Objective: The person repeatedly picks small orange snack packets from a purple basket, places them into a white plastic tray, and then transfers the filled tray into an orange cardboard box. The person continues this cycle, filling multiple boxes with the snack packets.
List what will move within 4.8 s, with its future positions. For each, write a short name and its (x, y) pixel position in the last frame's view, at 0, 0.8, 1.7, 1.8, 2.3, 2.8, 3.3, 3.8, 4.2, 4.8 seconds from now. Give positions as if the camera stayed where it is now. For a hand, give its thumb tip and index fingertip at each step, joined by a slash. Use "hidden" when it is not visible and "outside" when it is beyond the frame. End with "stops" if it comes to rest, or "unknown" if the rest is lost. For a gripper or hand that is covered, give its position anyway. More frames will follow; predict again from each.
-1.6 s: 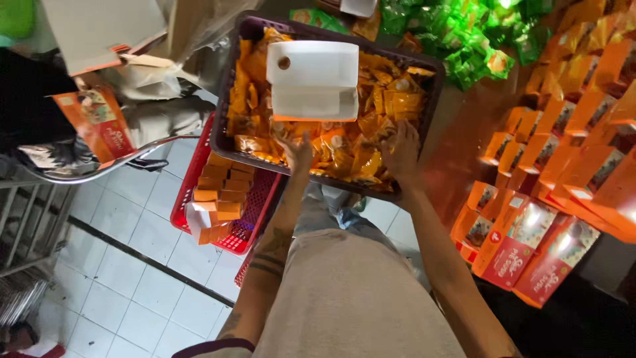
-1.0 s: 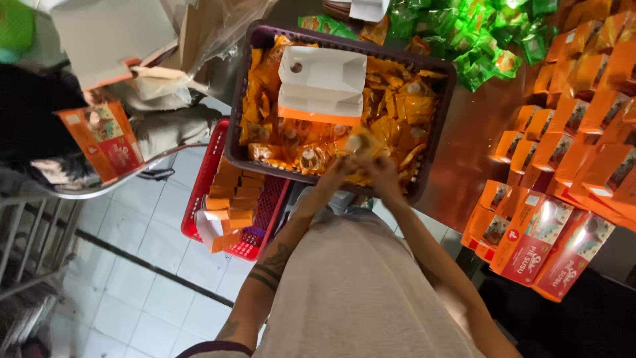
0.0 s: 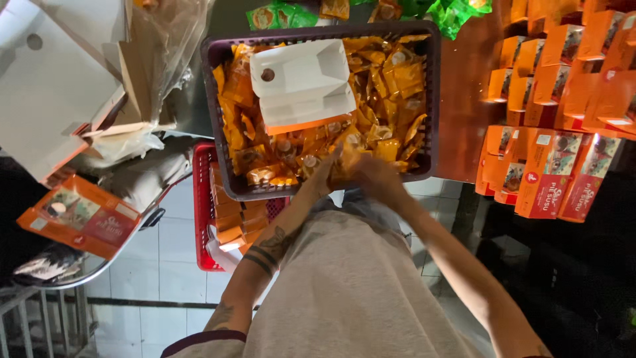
small stack of orange snack packets: (348, 157) (361, 147) (372, 149) (374, 151) (346, 134) (299, 114) (271, 117) stops
small stack of orange snack packets: hidden hidden hidden hidden hidden hidden hidden (362, 143) (382, 151) (358, 149)
left hand: (350, 133)/(362, 154) (343, 139)/(359, 130) (377, 154)/(375, 144) (350, 160)/(368, 148) (333, 124)/(329, 122) (275, 133)/(264, 122) (323, 154)/(315, 144) (352, 148)/(338, 140) (361, 152)/(356, 152) (358, 148)/(346, 139)
right hand: (352, 175)/(351, 162) (384, 166)/(383, 162) (410, 163)/(417, 161) (432, 140)/(437, 145) (346, 136)/(362, 109) (273, 112)/(302, 106) (345, 131)/(346, 128) (379, 136)/(377, 131) (408, 135)/(404, 132) (373, 158)/(376, 136)

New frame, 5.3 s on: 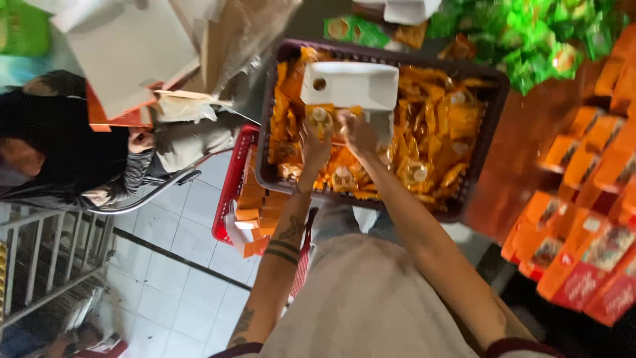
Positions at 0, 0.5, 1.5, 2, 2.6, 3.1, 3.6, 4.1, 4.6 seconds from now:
small stack of orange snack packets: hidden hidden (411, 207) (383, 217) (353, 187) (345, 169) (327, 147) (366, 120) (367, 121)
left hand: (337, 127)/(305, 117) (396, 190)/(398, 172) (415, 184)/(425, 187) (372, 203)/(383, 189) (349, 163)/(366, 163) (342, 133)/(363, 157) (333, 134)/(332, 141) (312, 115)/(293, 113) (315, 120)/(296, 118)
right hand: (334, 108)/(354, 110) (408, 181)/(414, 162) (417, 218)/(408, 196) (405, 180)/(414, 160) (408, 166)/(407, 164) (342, 182)/(349, 144) (317, 149)/(336, 108) (356, 119)/(375, 127) (350, 122)/(366, 103)

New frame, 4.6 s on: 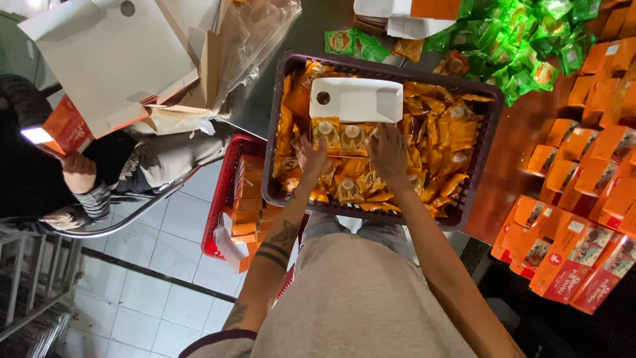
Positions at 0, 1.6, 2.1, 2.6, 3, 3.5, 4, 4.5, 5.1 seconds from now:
orange Pie Susu box with white interior: (356, 115) (441, 172) (504, 225) (528, 236) (532, 246) (529, 267) (512, 255) (583, 262) (632, 269)
small stack of orange snack packets: (326, 133) (421, 143) (494, 199) (521, 215) (536, 223) hidden hidden hidden hidden
small stack of orange snack packets: (353, 137) (424, 176) (490, 231) (517, 246) (530, 256) hidden hidden hidden hidden
small stack of orange snack packets: (382, 137) (441, 226) (517, 287) (548, 305) (561, 319) hidden hidden hidden hidden
left hand: (327, 137)/(304, 133) (394, 190)/(410, 159) (504, 235)/(492, 207) (544, 261)/(545, 240) (561, 279)/(542, 243) (610, 308)/(571, 261) (545, 261)/(496, 229) (577, 321)/(555, 276) (501, 276)/(472, 238)
right hand: (365, 139)/(380, 120) (465, 253)/(486, 236) (535, 325)/(551, 289) (567, 322)/(561, 298) (558, 345)/(570, 320) outside/(576, 335) (553, 349)/(600, 347) (585, 309)/(629, 279) (601, 283)/outside

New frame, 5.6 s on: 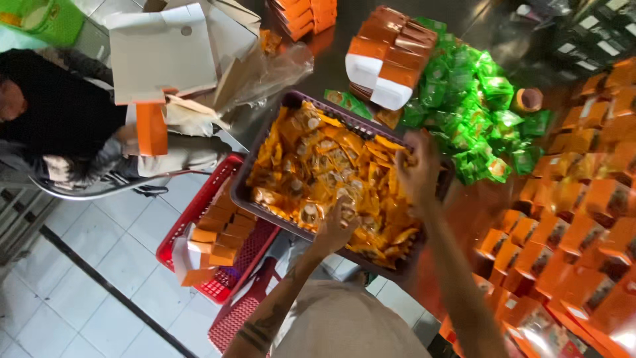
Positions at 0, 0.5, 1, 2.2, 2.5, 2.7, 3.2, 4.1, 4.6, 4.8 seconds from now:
orange Pie Susu box with white interior: (386, 72) (396, 83) (416, 189) stops
small stack of orange snack packets: hidden hidden hidden hidden (298, 167) (312, 171) (314, 176) (332, 229) (344, 250) (352, 251)
left hand: (359, 219)/(347, 194) (315, 157)/(307, 140) (288, 159)/(281, 153) (278, 167)/(270, 158) (299, 172)/(292, 160) (303, 168)/(300, 159) (309, 169)/(317, 172) (303, 222)/(311, 211) (336, 253)/(328, 233) (323, 240)/(328, 228)
right hand: (398, 150)/(408, 137) (441, 81)/(438, 69) (337, 159)/(331, 151) (279, 155)/(298, 158) (304, 167)/(325, 168) (325, 173)/(332, 180) (346, 160)/(359, 174) (355, 241)/(358, 236) (350, 260)/(364, 259) (369, 264)/(381, 262)

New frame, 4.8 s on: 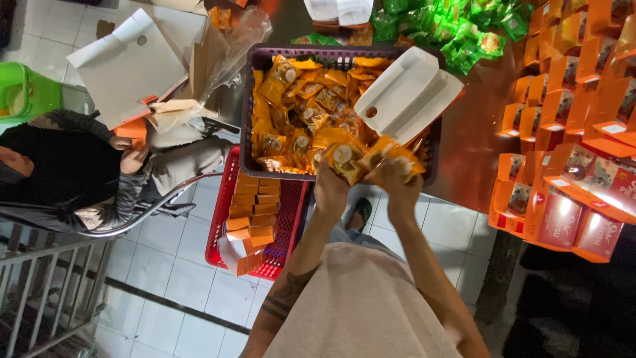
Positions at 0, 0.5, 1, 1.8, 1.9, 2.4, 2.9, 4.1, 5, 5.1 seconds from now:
orange Pie Susu box with white interior: (408, 96) (408, 96) (408, 96) (417, 97) (413, 101) (405, 98) (375, 81) stops
small stack of orange snack packets: (363, 159) (381, 163) (411, 102) (395, 132) (390, 135) (385, 131) (345, 102) stops
small stack of orange snack packets: hidden hidden hidden hidden hidden hidden hidden (300, 141) (374, 134) (384, 132)
left hand: (333, 164)/(334, 152) (358, 139)/(358, 134) (374, 138)/(369, 145) (373, 138)/(361, 141) (380, 143)/(366, 147) (407, 132)/(384, 138) (322, 109)/(308, 96) (290, 122)/(288, 126) (344, 128)/(352, 125) (345, 131)/(358, 125)
right hand: (383, 165)/(395, 163) (363, 163)/(377, 151) (393, 96)/(416, 91) (386, 123)/(402, 123) (385, 124)/(405, 116) (464, 99)/(462, 86) (408, 112)/(415, 95) (345, 122)/(354, 124) (409, 116)/(408, 126) (415, 117)/(414, 125)

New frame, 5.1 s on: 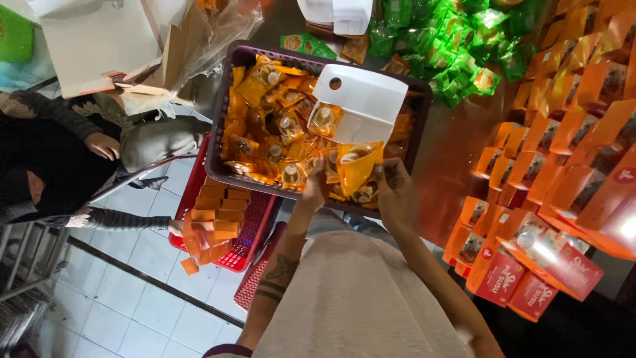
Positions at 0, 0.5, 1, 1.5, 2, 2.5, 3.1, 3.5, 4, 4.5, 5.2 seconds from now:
small stack of orange snack packets: (353, 166) (353, 184) (346, 167) (324, 158) (336, 132) (340, 122) stops
orange snack packet: hidden hidden hidden hidden hidden hidden hidden (301, 150) (308, 156) (304, 161) (259, 148)
left hand: (313, 159)/(329, 152) (318, 156)/(350, 151) (315, 138)/(354, 145) (328, 128)/(346, 147) (321, 119)/(321, 112) (293, 126)/(296, 121) (302, 159)/(299, 156) (296, 152)/(293, 150) (302, 153)/(299, 151) (309, 157)/(296, 152) (265, 140)/(269, 144)
right hand: (379, 169)/(376, 178) (367, 198)/(372, 206) (392, 170)/(395, 171) (310, 188)/(322, 138) (330, 136)/(334, 139) (326, 121)/(348, 119) (305, 161)/(316, 160) (294, 164)/(297, 159) (297, 161)/(318, 157) (301, 173)/(313, 158) (285, 170)/(285, 157)

